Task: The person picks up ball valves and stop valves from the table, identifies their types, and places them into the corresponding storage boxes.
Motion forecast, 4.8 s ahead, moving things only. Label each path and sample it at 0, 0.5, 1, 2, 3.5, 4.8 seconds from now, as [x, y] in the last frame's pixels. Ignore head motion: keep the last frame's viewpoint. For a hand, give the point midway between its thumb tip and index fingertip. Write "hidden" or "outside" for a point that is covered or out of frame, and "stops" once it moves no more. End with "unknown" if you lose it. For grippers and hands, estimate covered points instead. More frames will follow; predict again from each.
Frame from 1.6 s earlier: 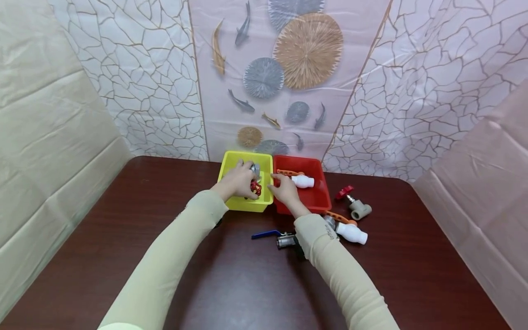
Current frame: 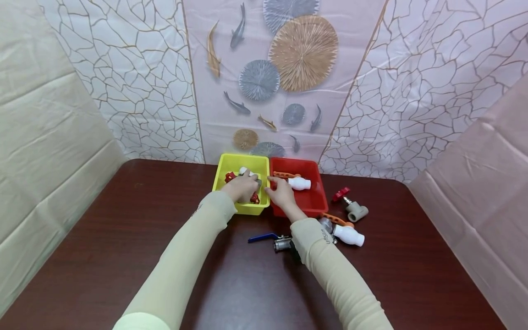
left hand: [259, 194] [260, 199] [258, 199] [264, 203] [244, 209] [243, 241]
right hand: [271, 182] [272, 182] [271, 182] [271, 182] [278, 195] [273, 241]

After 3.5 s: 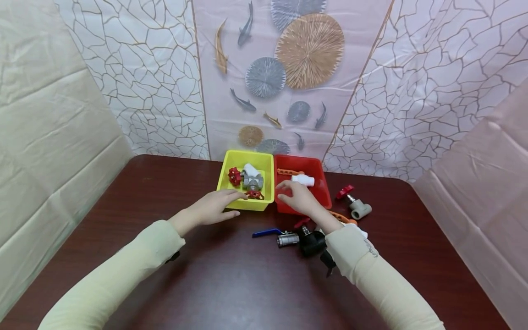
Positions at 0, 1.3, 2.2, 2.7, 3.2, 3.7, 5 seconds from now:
steel ball valve with blue lever: [284, 237] [284, 237] [274, 236] [275, 237] [278, 238] [283, 235] [312, 201]
left hand: [249, 205] [248, 236] [245, 242] [244, 242] [245, 240] [248, 229] [282, 182]
right hand: [283, 192] [277, 236] [277, 239] [275, 240] [277, 238] [283, 235] [311, 199]

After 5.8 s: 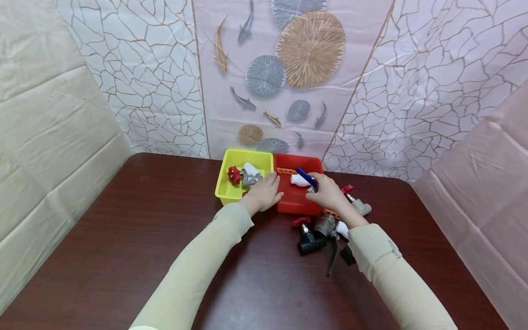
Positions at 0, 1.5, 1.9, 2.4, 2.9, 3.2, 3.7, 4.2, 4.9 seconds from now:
steel ball valve with blue lever: [311, 183] [299, 189] [297, 190] [298, 190] [297, 191] [297, 191] [303, 196] stops
right hand: [311, 183] [301, 190] [300, 193] [300, 193] [299, 193] [299, 193] [300, 187] [304, 182] [314, 187]

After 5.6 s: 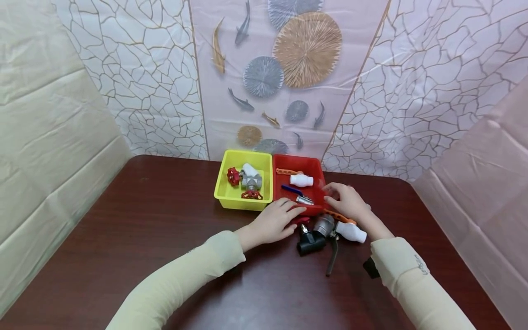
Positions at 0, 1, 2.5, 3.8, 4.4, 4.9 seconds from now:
black stop valve with red handle: [309, 240] [311, 239] [308, 238] [285, 228] [268, 210] [257, 206]
left hand: [306, 216] [317, 241] [311, 241] [291, 230] [276, 214] [265, 207]
right hand: [328, 194] [354, 207] [344, 208] [317, 203] [294, 201] [278, 191]

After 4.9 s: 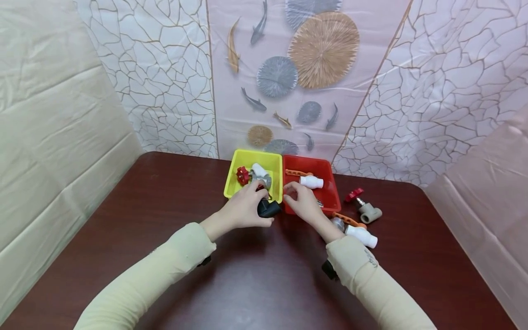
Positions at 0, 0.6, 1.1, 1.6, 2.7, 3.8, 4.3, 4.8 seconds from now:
black stop valve with red handle: [266, 206] [263, 202] [263, 199] [262, 187] [258, 180] [250, 187] [247, 189] [246, 189]
left hand: [276, 208] [272, 204] [269, 203] [270, 190] [262, 184] [250, 186] stops
right hand: [288, 192] [284, 181] stops

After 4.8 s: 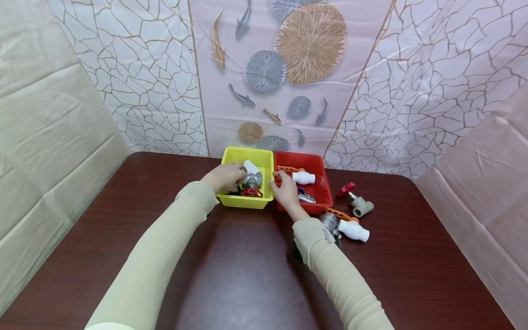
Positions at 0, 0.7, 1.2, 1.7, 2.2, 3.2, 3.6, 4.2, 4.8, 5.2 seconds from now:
left hand: [244, 187] [245, 184] [246, 183] [245, 182] [247, 181] [245, 193] [245, 203] [240, 214] [228, 218] [222, 225]
right hand: [276, 177] [276, 177] [276, 176] [276, 177] [276, 178] [287, 191] [310, 206] [324, 224] [325, 226] [318, 230]

